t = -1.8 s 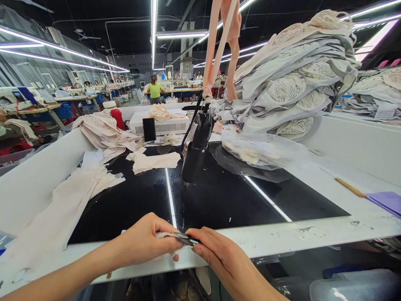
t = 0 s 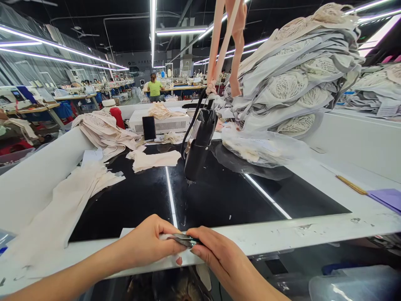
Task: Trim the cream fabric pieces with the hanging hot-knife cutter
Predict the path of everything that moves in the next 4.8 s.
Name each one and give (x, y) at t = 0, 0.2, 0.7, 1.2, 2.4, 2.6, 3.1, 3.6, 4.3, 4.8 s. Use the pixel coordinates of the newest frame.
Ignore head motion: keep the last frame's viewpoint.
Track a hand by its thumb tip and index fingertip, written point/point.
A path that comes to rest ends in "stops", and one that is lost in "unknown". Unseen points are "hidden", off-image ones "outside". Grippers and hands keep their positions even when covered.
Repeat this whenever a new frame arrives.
teal thread snips: (190, 242) (191, 243) (192, 243) (210, 243) (226, 184) stops
cream fabric piece: (168, 238) (168, 239) (168, 241) (173, 246) (150, 210) (156, 194) (156, 159) stops
left hand: (187, 246)/(182, 266) (186, 247)/(182, 266) (187, 250)/(184, 268) (188, 259)/(190, 273) (151, 183)/(154, 188) (140, 164)/(142, 170) (141, 157)/(146, 158) (135, 168)/(147, 166) (79, 190)/(71, 196) (75, 185)/(73, 191)
right hand: (190, 240)/(183, 246) (189, 240)/(183, 247) (189, 240)/(182, 249) (210, 242)/(197, 239) unknown

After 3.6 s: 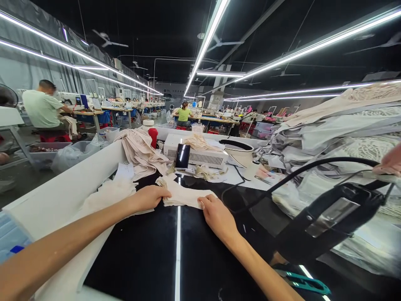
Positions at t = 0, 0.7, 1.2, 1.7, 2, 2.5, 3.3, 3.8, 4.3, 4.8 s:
black hot-knife cutter: (327, 224) (327, 224) (327, 224) (327, 224) (327, 224) (327, 224) (327, 224) (327, 224) (307, 220) (269, 214)
cream fabric piece: hidden (92, 230) (91, 228) (154, 266) (163, 271) (172, 288) (180, 284) (192, 293) (198, 299) outside
left hand: (160, 196)/(173, 198) (101, 206)/(92, 209) (102, 202)/(98, 207) (158, 243)/(156, 240) (184, 252)/(172, 248) (195, 250)/(178, 260) (195, 248)/(201, 246) outside (212, 289)/(218, 287) outside/(219, 291)
right hand: (207, 205)/(198, 202) (182, 238)/(170, 244) (174, 250)/(162, 256) (159, 267)/(156, 256) (176, 264)/(174, 264) outside outside (279, 289)/(276, 273) (260, 218)/(273, 214) (247, 213)/(254, 202)

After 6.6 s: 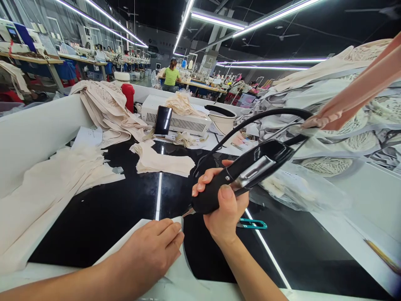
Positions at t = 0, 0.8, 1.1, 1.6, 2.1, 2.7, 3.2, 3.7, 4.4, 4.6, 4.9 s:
black hot-knife cutter: (242, 176) (238, 175) (240, 174) (236, 176) (231, 177) (228, 177) (246, 181) (294, 219) (297, 231) (296, 232) (319, 229)
cream fabric piece: (164, 247) (163, 247) (163, 247) (162, 248) (160, 248) (161, 248) (153, 235) (145, 219) (139, 222) stops
right hand: (221, 182)/(224, 166) (217, 180)/(221, 164) (220, 178)/(224, 163) (213, 179)/(220, 165) (207, 180)/(214, 165) (203, 182)/(210, 170) (211, 193)/(226, 189) (251, 230)/(258, 215) (261, 248)/(262, 207) (260, 249)/(262, 208) (282, 244)/(278, 204)

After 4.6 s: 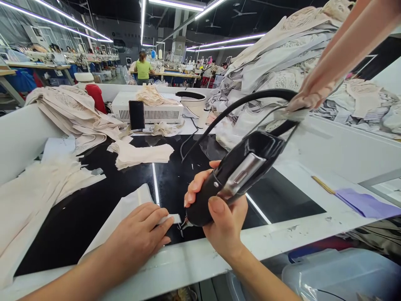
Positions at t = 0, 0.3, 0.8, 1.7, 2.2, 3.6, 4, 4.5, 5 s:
black hot-knife cutter: (235, 176) (250, 169) (227, 161) (224, 160) (223, 162) (226, 166) (229, 165) (232, 167) (219, 157)
cream fabric piece: (129, 213) (128, 214) (128, 214) (128, 213) (127, 212) (128, 211) (138, 203) (138, 207) (136, 207)
left hand: (168, 234)/(173, 221) (179, 249)/(184, 234) (178, 247)/(179, 252) (165, 228)/(170, 220) (166, 229)/(170, 219) (165, 223)/(168, 216) (155, 210)/(164, 213) (157, 215)/(165, 216) (158, 216)/(166, 216)
right hand: (208, 195)/(213, 167) (221, 186)/(224, 160) (201, 176)/(206, 161) (198, 176)/(203, 163) (198, 177)/(203, 165) (200, 180)/(206, 164) (201, 179)/(209, 159) (204, 180)/(211, 160) (195, 167)/(202, 152)

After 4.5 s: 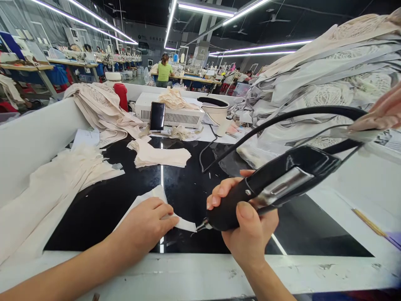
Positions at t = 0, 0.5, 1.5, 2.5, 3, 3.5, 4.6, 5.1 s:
black hot-knife cutter: (271, 187) (257, 174) (253, 177) (265, 184) (259, 185) (256, 184) (238, 167) (220, 165)
cream fabric piece: (150, 207) (148, 207) (149, 207) (149, 206) (147, 205) (145, 205) (149, 235) (141, 235)
left hand: (169, 219)/(177, 222) (170, 221)/(178, 222) (170, 219)/(177, 222) (168, 218)/(176, 221) (171, 220)/(178, 221) (177, 231)/(182, 227) (164, 209)/(169, 210) (162, 220)/(171, 210)
right hand: (236, 196)/(242, 175) (227, 180)/(232, 164) (221, 180)/(231, 166) (231, 190)/(237, 171) (227, 193)/(236, 171) (224, 190)/(234, 171) (212, 171)/(216, 169) (196, 171)/(206, 166)

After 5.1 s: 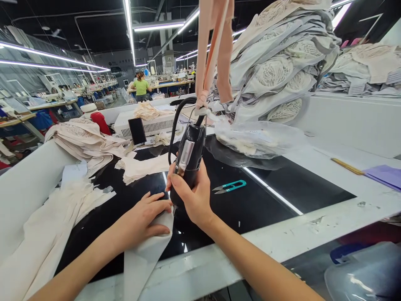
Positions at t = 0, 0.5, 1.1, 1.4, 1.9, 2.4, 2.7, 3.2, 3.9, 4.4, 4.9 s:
black hot-knife cutter: (188, 161) (178, 164) (185, 159) (188, 160) (189, 157) (189, 160) (187, 163) (186, 169) (187, 157) (196, 170) (216, 178)
cream fabric piece: (147, 251) (145, 252) (146, 251) (146, 252) (146, 253) (146, 253) (146, 253) (146, 253) (151, 237) (155, 238) (158, 240)
left hand: (164, 229)/(170, 216) (165, 230)/(167, 221) (164, 231)/(167, 219) (165, 231)/(168, 219) (165, 232)/(168, 220) (167, 232)/(168, 220) (167, 232)/(171, 219) (166, 232)/(171, 218) (155, 237)/(165, 241) (154, 217)/(164, 216) (158, 213)/(167, 213)
right hand: (168, 172)/(178, 165) (157, 179)/(169, 171) (165, 172)/(175, 166) (167, 174)/(175, 167) (169, 170)/(179, 165) (167, 174)/(177, 167) (164, 177)/(175, 170) (161, 186)/(173, 175) (158, 179)/(179, 169) (171, 187)/(182, 169) (192, 199)/(194, 176)

